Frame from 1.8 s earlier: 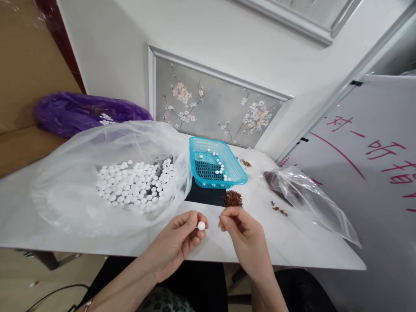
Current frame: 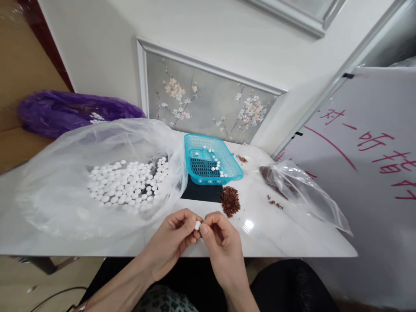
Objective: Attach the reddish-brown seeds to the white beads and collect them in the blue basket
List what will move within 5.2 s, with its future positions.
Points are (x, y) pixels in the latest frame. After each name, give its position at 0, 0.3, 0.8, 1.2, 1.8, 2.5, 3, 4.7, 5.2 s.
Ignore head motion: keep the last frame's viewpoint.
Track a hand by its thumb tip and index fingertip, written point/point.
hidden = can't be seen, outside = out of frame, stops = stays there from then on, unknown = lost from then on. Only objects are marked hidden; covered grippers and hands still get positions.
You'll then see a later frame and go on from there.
white bead: (198, 225) (198, 225) (201, 227) (205, 233) (205, 231) hidden hidden hidden hidden
white bead: hidden hidden hidden hidden hidden hidden hidden (154, 194) (195, 207)
left hand: (197, 217)/(198, 230) (200, 218)/(200, 229) (202, 219)/(198, 213) (208, 227)/(201, 215) (208, 224)/(203, 215) (150, 198)/(159, 202) (150, 201)/(158, 205) (155, 198)/(160, 192) (193, 208)/(198, 200)
right hand: (203, 223)/(205, 233) (203, 221)/(210, 225) (204, 231)/(191, 225) (206, 234)/(195, 235) (206, 233)/(195, 233) (232, 176)/(224, 171) (223, 193)/(216, 197) (166, 254)/(167, 244) (215, 235)/(212, 239)

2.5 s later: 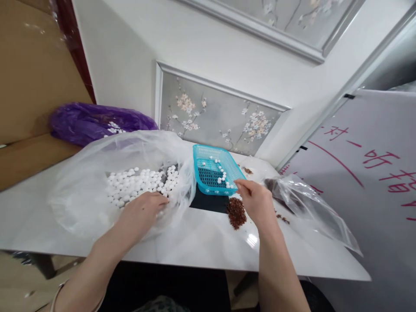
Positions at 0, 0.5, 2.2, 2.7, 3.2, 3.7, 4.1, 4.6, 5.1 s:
white bead: hidden hidden (171, 199) (206, 214) (210, 219) (209, 226) stops
left hand: (162, 203)/(169, 208) (162, 206)/(169, 211) (173, 203)/(177, 198) (205, 215)/(208, 208) (210, 217)/(213, 217) (209, 222)/(211, 228) (210, 227)/(213, 224) stops
right hand: (240, 186)/(232, 181) (230, 202)/(223, 206) (172, 261)/(174, 251) (225, 242)/(222, 247) (229, 227)/(225, 222) (217, 230)/(215, 231) (219, 229)/(216, 235) (221, 232)/(216, 241) (220, 232)/(216, 243)

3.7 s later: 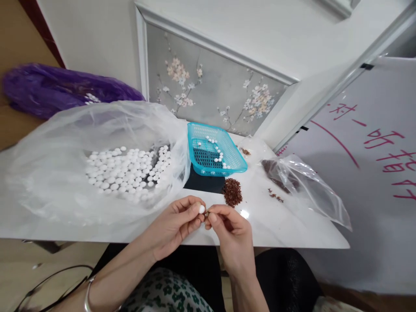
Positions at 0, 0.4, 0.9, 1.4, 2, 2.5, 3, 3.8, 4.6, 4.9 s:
white bead: (202, 209) (203, 209) (203, 209) (203, 211) (203, 214) (204, 214) (206, 218) (224, 173) hidden hidden
left hand: (202, 205)/(204, 211) (203, 210)/(206, 207) (204, 209)/(206, 208) (205, 211)/(207, 208) (203, 214)/(206, 211) (204, 212)/(206, 200) (208, 216)/(204, 200) (175, 186)/(181, 181) (160, 186)/(165, 182) (161, 178)/(159, 179)
right hand: (211, 213)/(208, 214) (212, 212)/(209, 218) (214, 214)/(209, 223) (213, 215)/(209, 225) (211, 215)/(209, 225) (210, 219)/(199, 209) (209, 223)/(198, 218) (224, 176)/(219, 170) (233, 196)/(226, 191) (241, 203)/(231, 202)

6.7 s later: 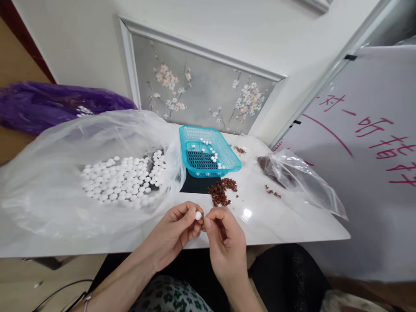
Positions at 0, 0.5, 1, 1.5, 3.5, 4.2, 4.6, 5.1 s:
white bead: hidden hidden hidden hidden hidden hidden (147, 194) (179, 209)
left hand: (198, 208)/(200, 220) (200, 212)/(201, 220) (201, 211)/(202, 218) (205, 215)/(200, 206) (148, 206)/(161, 195) (143, 195)/(149, 203) (148, 183)/(152, 191) (179, 207)/(182, 204)
right hand: (208, 219)/(205, 227) (209, 219)/(206, 228) (208, 216)/(206, 219) (205, 222)/(192, 218) (219, 215)/(215, 222) (205, 214)/(201, 215) (206, 214)/(202, 220) (211, 217)/(208, 222)

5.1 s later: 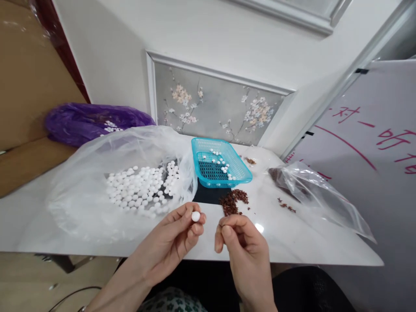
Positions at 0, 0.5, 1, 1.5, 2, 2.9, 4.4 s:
white bead: (196, 216) (209, 215) (211, 218) (210, 221) (213, 224) (217, 231) hidden
reddish-brown seed: (221, 225) (214, 221) (213, 223) hidden hidden hidden hidden
left hand: (195, 214)/(198, 211) (209, 212)/(210, 218) (211, 215)/(210, 222) (211, 218)/(210, 222) (214, 221)/(210, 214) (218, 228)/(211, 215) (212, 162)/(212, 157)
right hand: (225, 226)/(222, 231) (221, 220)/(218, 226) (220, 222)/(217, 229) (216, 221)/(215, 230) (218, 227)/(205, 217) (218, 234)/(206, 234) (250, 209)/(243, 202)

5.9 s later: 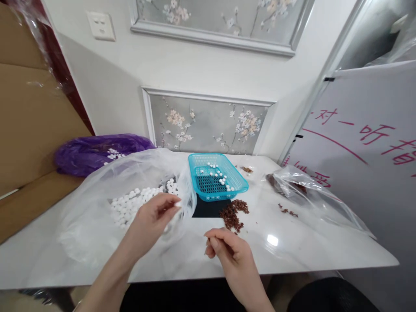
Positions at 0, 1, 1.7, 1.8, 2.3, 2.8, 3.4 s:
white bead: hidden (212, 230) (214, 232) (214, 233) (215, 233) (217, 239) (218, 241)
reddish-brown seed: (208, 240) (216, 235) hidden hidden hidden hidden hidden
left hand: (180, 211)/(182, 207) (212, 228)/(213, 235) (213, 230)/(215, 238) (214, 230)/(214, 239) (214, 231)/(216, 228) (218, 236)/(214, 229) (219, 238)/(216, 235)
right hand: (214, 238)/(208, 237) (224, 233)/(221, 244) (225, 235)/(221, 245) (224, 235)/(220, 245) (223, 235)/(213, 228) (221, 241)/(210, 236) (222, 244)/(211, 237)

